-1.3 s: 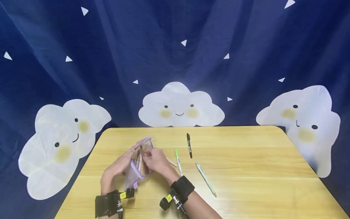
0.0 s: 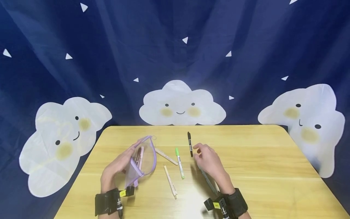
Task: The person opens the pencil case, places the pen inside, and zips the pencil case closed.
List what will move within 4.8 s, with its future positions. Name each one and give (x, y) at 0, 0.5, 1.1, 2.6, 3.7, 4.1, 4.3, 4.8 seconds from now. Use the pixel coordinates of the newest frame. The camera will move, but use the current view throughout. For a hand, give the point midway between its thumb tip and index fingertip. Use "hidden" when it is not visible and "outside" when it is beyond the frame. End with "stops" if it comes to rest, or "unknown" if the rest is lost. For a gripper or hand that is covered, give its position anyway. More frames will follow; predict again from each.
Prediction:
mint green pen: (207, 179) (207, 179) (207, 179) (204, 162) (195, 151) (178, 155) (169, 156) (156, 157)
right hand: (194, 152) (200, 163) (204, 175) (200, 156) (193, 149) (175, 152) (167, 154) (154, 154)

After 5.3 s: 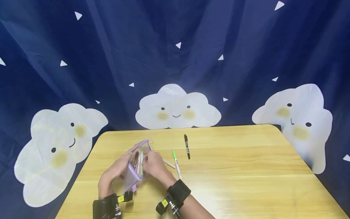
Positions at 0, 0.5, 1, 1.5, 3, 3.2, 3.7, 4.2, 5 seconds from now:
black marker: (187, 147) (187, 147) (186, 145) (185, 144) (166, 151) (160, 153) (144, 157) (139, 159) (139, 160)
right hand: (144, 157) (157, 153) (182, 142) (186, 144) (166, 152) (161, 154) (145, 158) (148, 154) (175, 158)

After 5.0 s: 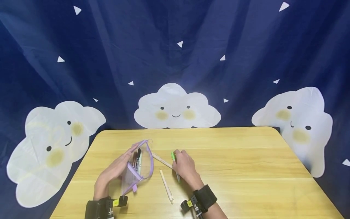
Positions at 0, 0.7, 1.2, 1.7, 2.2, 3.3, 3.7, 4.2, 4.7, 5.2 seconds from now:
green-capped white highlighter: (176, 167) (177, 166) (180, 165) (192, 158) (190, 159) (152, 166) (142, 166) stops
right hand: (174, 159) (174, 165) (178, 165) (190, 152) (186, 153) (151, 163) (146, 161) (167, 155) (167, 163) (167, 167)

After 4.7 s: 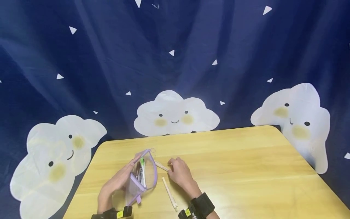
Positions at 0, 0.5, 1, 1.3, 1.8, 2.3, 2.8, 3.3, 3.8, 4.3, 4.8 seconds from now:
cream pen: (165, 168) (164, 168) (173, 162) (176, 156) (174, 158) (169, 162) (151, 169) (140, 172) (143, 172) stops
right hand: (168, 169) (169, 173) (174, 166) (177, 161) (177, 163) (171, 167) (154, 174) (146, 172) (165, 172) (165, 186) (165, 188)

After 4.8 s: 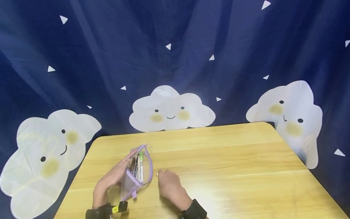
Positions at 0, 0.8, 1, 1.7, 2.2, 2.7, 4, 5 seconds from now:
cream pen with clip: (163, 187) (162, 180) (159, 177) (142, 168) (138, 169) hidden hidden hidden
right hand: (160, 183) (162, 180) (159, 175) (140, 163) (141, 160) (154, 149) (151, 148) (151, 163)

